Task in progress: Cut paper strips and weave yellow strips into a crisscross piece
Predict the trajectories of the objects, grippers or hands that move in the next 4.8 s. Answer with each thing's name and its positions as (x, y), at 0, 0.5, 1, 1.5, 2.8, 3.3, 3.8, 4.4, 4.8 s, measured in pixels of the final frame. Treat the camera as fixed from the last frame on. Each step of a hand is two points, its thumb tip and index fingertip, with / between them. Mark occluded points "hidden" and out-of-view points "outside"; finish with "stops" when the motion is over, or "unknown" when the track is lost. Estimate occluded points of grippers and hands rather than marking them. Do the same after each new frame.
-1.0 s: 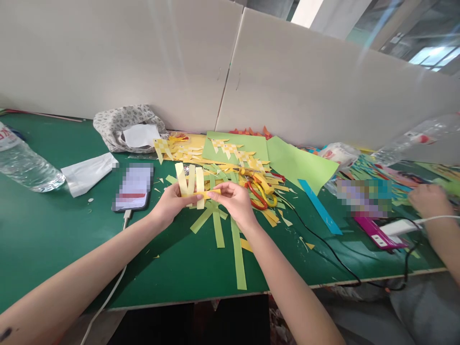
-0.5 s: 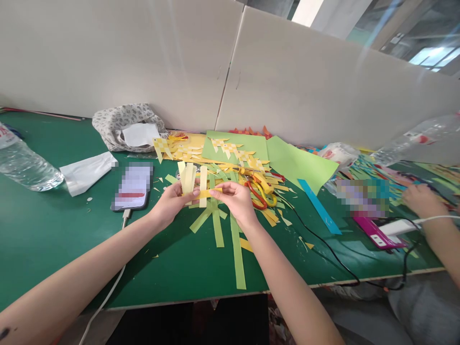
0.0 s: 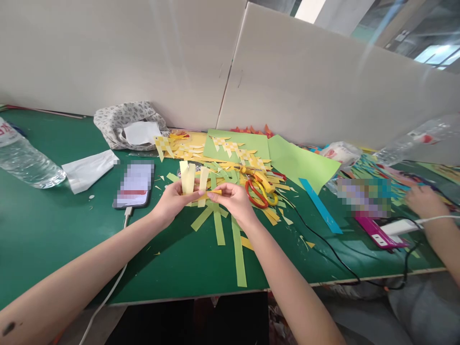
bunch of crisscrossed yellow paper strips: (197, 188) (195, 190) (209, 179) (207, 180) (206, 190) (204, 191) (197, 194) (206, 187) (208, 185)
left hand: (205, 192)/(202, 182) (203, 191)/(199, 185) (195, 178)/(200, 175) (199, 183)/(197, 182) (205, 200)/(197, 186) (205, 198)/(200, 188) (199, 188)/(194, 182) (192, 175)/(190, 173) (204, 184)/(205, 197)
right hand: (207, 196)/(213, 193) (199, 206)/(201, 201) (214, 186)/(214, 187) (210, 190)/(211, 192) (209, 196)/(211, 202) (206, 200)/(208, 203) (202, 208)/(206, 211) (214, 194)/(216, 198) (213, 193)/(216, 196)

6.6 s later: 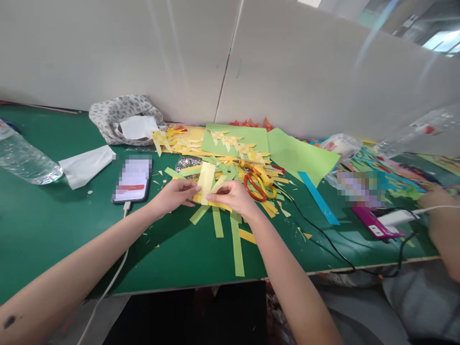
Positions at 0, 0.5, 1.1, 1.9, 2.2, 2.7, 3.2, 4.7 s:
left hand: (206, 189)/(203, 194) (203, 199)/(202, 191) (204, 198)/(203, 189) (205, 201)/(202, 189) (206, 198)/(203, 188) (205, 200)/(202, 188) (206, 204)/(207, 196) (201, 190)/(200, 181)
right hand: (204, 199)/(204, 191) (205, 199)/(205, 191) (206, 193)/(207, 189) (205, 192)/(207, 189) (204, 193)/(206, 190) (210, 189)/(208, 184) (210, 190)/(213, 188) (223, 176)/(222, 175)

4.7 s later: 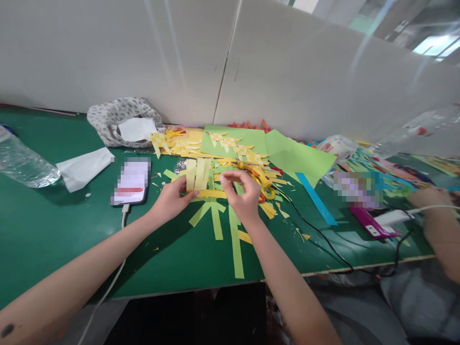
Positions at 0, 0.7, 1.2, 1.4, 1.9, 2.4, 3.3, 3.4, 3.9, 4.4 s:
bunch of crisscrossed yellow paper strips: (199, 181) (200, 180) (198, 182) (200, 183) (200, 182) (201, 185) (181, 161) (182, 162) (201, 180) (203, 206)
folded yellow paper strip: hidden hidden hidden hidden hidden hidden (168, 206) (176, 196) (217, 166) (218, 170)
left hand: (199, 192)/(198, 183) (203, 192)/(204, 184) (204, 194)/(202, 188) (205, 195)/(204, 189) (203, 199)/(203, 187) (204, 202)/(204, 187) (189, 174)/(189, 168) (190, 176)/(191, 169) (200, 194)/(202, 188) (198, 207)/(195, 203)
right hand: (222, 178)/(221, 176) (204, 191)/(206, 192) (203, 195)/(207, 196) (201, 197)/(208, 199) (203, 196)/(207, 194) (202, 193)/(207, 193) (198, 194)/(200, 196) (200, 191)/(201, 192) (218, 174)/(222, 174) (220, 179)/(222, 169)

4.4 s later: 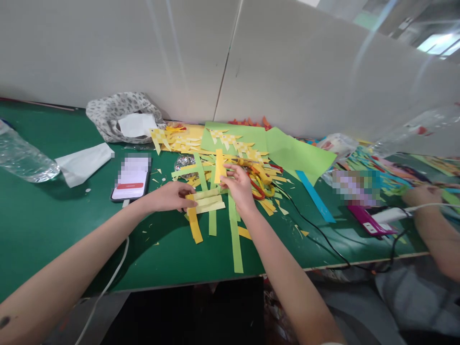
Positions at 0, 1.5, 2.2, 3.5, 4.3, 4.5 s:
bunch of crisscrossed yellow paper strips: (203, 202) (200, 202) (194, 204) stops
folded yellow paper strip: (219, 167) hidden (223, 177) stops
left hand: (199, 203)/(196, 199) (191, 203)/(193, 193) (191, 187)/(189, 197) (183, 205)/(186, 207) (180, 209)/(186, 210) (182, 209)/(186, 209)
right hand: (221, 176)/(223, 166) (204, 188)/(211, 191) (196, 194)/(188, 193) (209, 202)/(212, 203) (199, 200)/(205, 203) (195, 204)/(205, 207)

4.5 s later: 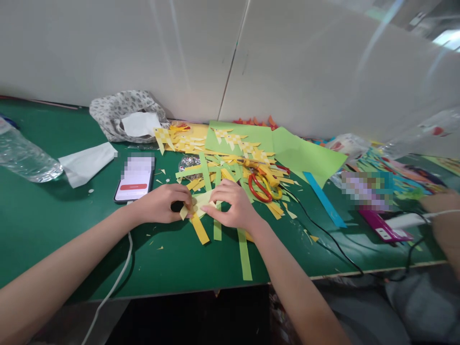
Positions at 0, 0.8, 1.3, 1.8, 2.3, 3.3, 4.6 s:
bunch of crisscrossed yellow paper strips: (200, 205) (202, 205) (202, 204) (202, 204) (199, 207) (192, 210) (200, 203)
folded yellow paper strip: (227, 174) (229, 177) (219, 176) (227, 184) (207, 190) (197, 199) (205, 217)
left hand: (187, 212)/(191, 212) (192, 216)/(192, 211) (193, 217)/(192, 211) (192, 217)/(192, 211) (192, 217)/(191, 211) (192, 211)/(196, 206) (193, 204)/(181, 196)
right hand: (201, 208)/(211, 211) (228, 179)/(234, 176) (226, 176)/(225, 169) (229, 173)/(232, 172) (207, 197)/(200, 172) (201, 201)/(195, 181) (201, 206)/(201, 192)

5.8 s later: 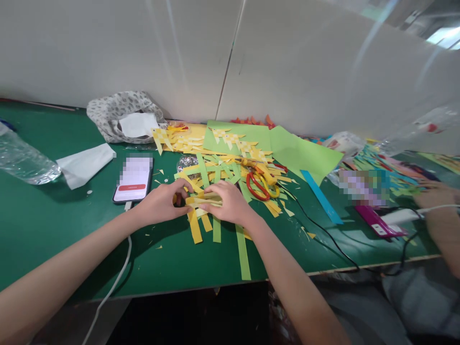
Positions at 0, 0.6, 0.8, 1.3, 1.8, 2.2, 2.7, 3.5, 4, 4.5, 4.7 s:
folded yellow paper strip: (206, 220) (203, 222) (199, 210) hidden hidden hidden hidden hidden hidden hidden hidden
left hand: (191, 208)/(191, 193) (194, 212)/(178, 211) (193, 200)/(186, 199) (186, 195)/(194, 198) (188, 194)/(196, 197) (177, 198)/(197, 202) (195, 208)/(196, 208) (196, 213)/(197, 199) (197, 213)/(199, 202) (197, 213)/(199, 199) (196, 213)/(198, 197)
right hand: (200, 206)/(203, 195) (201, 200)/(205, 200) (202, 197)/(206, 196) (209, 197)/(208, 203) (218, 193)/(206, 195) (224, 201)/(212, 190) (202, 196)/(206, 200) (209, 198)/(207, 199) (208, 191)/(209, 191) (209, 201)/(212, 193) (209, 199)/(215, 198)

